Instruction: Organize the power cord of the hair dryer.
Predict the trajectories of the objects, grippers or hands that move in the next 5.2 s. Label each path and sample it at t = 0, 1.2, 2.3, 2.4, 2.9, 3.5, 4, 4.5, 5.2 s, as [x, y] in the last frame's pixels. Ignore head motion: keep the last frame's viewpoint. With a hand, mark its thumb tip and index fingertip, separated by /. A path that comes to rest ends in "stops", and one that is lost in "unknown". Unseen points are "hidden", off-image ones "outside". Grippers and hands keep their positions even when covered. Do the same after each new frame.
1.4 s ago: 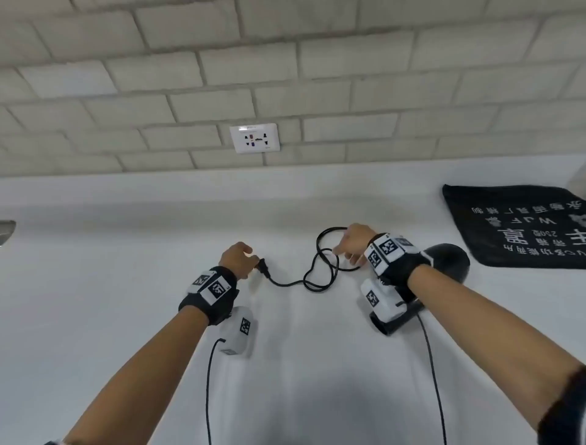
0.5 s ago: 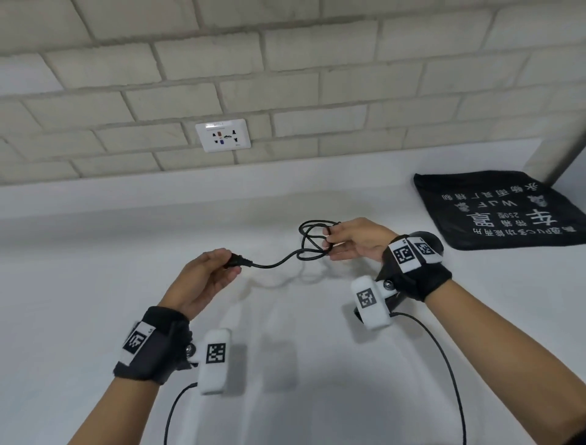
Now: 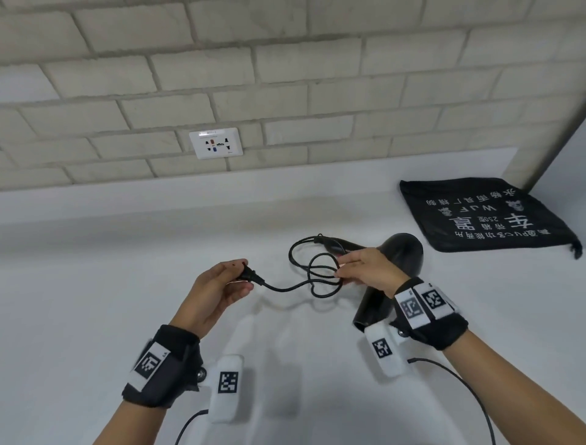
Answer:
black power cord with plug: [313, 273] [324, 303] [341, 269] [354, 266] [351, 265] [335, 277] [337, 297] [332, 292] [339, 312]
left hand: [239, 264]/[249, 262] [282, 290]/[289, 278] [322, 263]/[316, 252] [339, 266]/[332, 255] [337, 260]/[337, 264] [323, 279]/[329, 277] [326, 271]/[325, 274] [315, 274]/[318, 273] [333, 242]/[339, 260]
right hand: [335, 271]/[332, 263] [344, 306]/[355, 296] [391, 250]/[360, 240] [382, 248]/[354, 237] [374, 262]/[374, 238] [387, 264]/[377, 248] [349, 271]/[354, 287] [352, 281]/[352, 288] [335, 277]/[319, 252]

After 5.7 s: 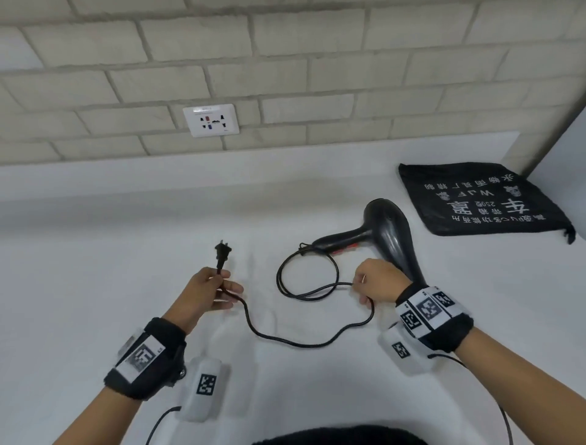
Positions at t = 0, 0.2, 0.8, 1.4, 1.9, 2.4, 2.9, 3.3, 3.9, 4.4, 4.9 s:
black power cord with plug: [307, 298] [307, 298] [328, 276] [317, 251] [315, 256] [306, 240] [305, 256] [313, 256] [298, 239] [263, 221] [297, 232]
left hand: [220, 275]/[230, 276] [241, 320]/[233, 339] [310, 288]/[303, 285] [315, 249]/[311, 258] [307, 253]/[313, 246] [234, 209]/[236, 210] [267, 226]/[263, 192] [327, 212]/[324, 211] [238, 226]/[233, 212] [318, 241]/[316, 241] [262, 191]/[261, 191]
right hand: [356, 284]/[360, 294] [348, 255]/[346, 260] [359, 258]/[353, 241] [323, 262]/[327, 256] [325, 243]/[324, 242] [349, 237]/[350, 245] [338, 235]/[336, 242] [344, 233]/[336, 239] [337, 226]/[325, 237] [336, 234]/[323, 245] [348, 220]/[337, 225]

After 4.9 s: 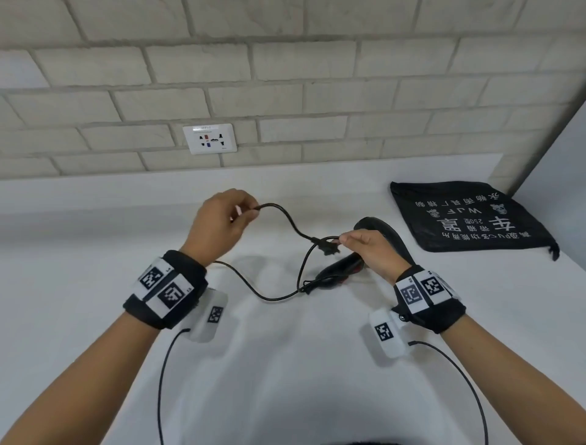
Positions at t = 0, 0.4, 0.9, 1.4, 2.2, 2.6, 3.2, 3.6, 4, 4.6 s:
black hair dryer: [380, 237] [380, 237] [380, 237] [373, 238] [389, 264] [408, 293] [410, 360] [407, 357] [383, 321] [358, 282]
black power cord with plug: [291, 248] [272, 292] [285, 269] [253, 292] [240, 272] [263, 267] [270, 270] [267, 269] [307, 238] [312, 192]
left hand: [258, 208]/[257, 208] [217, 221]/[215, 221] [274, 267]/[283, 253] [300, 316]/[299, 318] [255, 286]/[268, 273] [254, 278]/[252, 261] [309, 305]/[304, 291] [306, 302]/[302, 290] [307, 255]/[311, 241] [274, 184]/[271, 190]
right hand: [341, 237]/[330, 241] [328, 253]/[328, 253] [341, 259]/[332, 254] [349, 262]/[340, 244] [365, 259]/[363, 241] [392, 270]/[407, 267] [367, 281]/[374, 282] [347, 294]/[363, 291] [347, 247]/[351, 243] [368, 188]/[374, 204]

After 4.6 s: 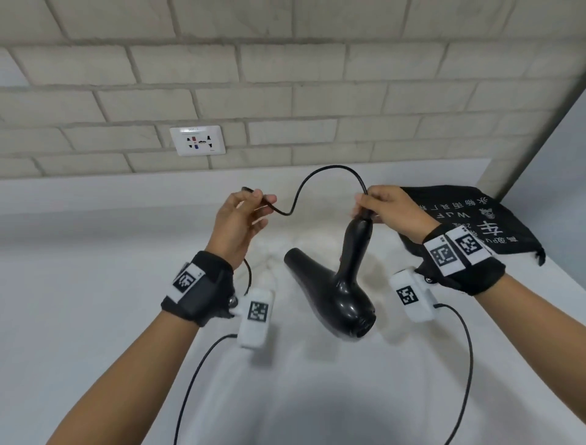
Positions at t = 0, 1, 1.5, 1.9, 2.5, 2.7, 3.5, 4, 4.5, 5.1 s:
black hair dryer: [342, 289] [367, 268] [366, 262] [361, 266] [368, 269] [371, 268] [370, 270] stops
black power cord with plug: [297, 197] [299, 235] [301, 231] [308, 230] [298, 245] [277, 263] [324, 131] [322, 304] [331, 269] [310, 229]
left hand: [258, 188]/[254, 195] [243, 238]/[246, 234] [238, 218]/[239, 219] [298, 257]/[297, 261] [249, 255]/[250, 247] [223, 277]/[219, 278] [270, 104]/[255, 113] [283, 327]/[282, 320] [321, 206]/[314, 185] [323, 168]/[314, 175]
right hand: [354, 194]/[360, 210] [385, 171]/[374, 178] [385, 171]/[374, 179] [377, 165]/[366, 170] [392, 169]/[380, 175] [396, 171]/[385, 178] [397, 167]/[384, 168] [395, 169]/[383, 172] [401, 173]/[389, 184] [393, 163]/[389, 191]

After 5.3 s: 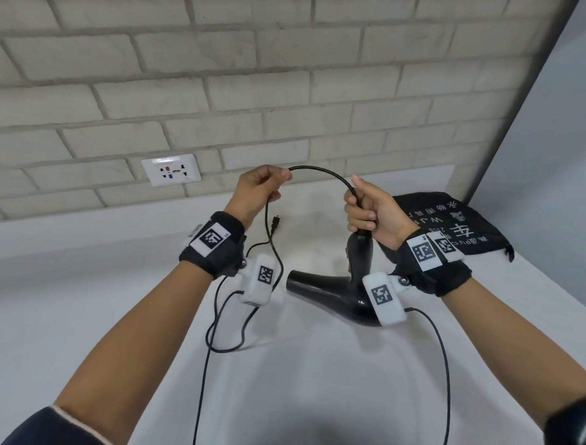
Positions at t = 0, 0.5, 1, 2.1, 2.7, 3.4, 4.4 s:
black hair dryer: [350, 294] [362, 290] [348, 293] [362, 287] [356, 292] [352, 296] [336, 310]
black power cord with plug: [271, 240] [278, 236] [329, 242] [289, 239] [287, 199] [272, 174] [307, 203]
left hand: [286, 172]/[289, 179] [281, 238]/[277, 242] [314, 271]/[324, 271] [287, 251]/[295, 252] [280, 205]/[281, 203] [245, 167]/[244, 173] [297, 204]/[295, 210]
right hand: [351, 175]/[354, 203] [389, 179]/[383, 187] [343, 183]/[321, 182] [370, 172]/[372, 195] [363, 163]/[381, 200] [340, 184]/[364, 207] [336, 184]/[354, 206]

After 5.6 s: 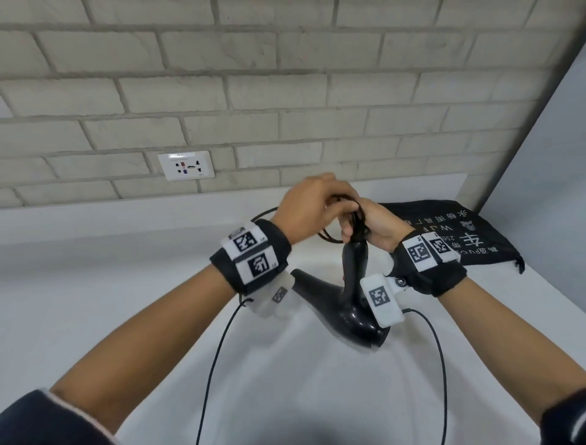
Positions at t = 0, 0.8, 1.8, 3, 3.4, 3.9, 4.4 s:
black hair dryer: [346, 307] [351, 309] [362, 310] [375, 298] [364, 304] [362, 309] [362, 312]
black power cord with plug: [331, 229] [331, 210] [320, 223] [273, 191] [287, 241] [332, 207] [326, 205]
left hand: [359, 202]/[362, 196] [329, 203]/[328, 216] [279, 253]/[278, 258] [248, 202]/[253, 216] [262, 253]/[260, 252] [308, 220]/[313, 215] [291, 216]/[297, 215]
right hand: [341, 193]/[333, 214] [344, 193]/[360, 207] [384, 193]/[397, 205] [398, 186]/[413, 202] [362, 193]/[378, 208] [371, 195]/[383, 210] [363, 199]/[377, 212]

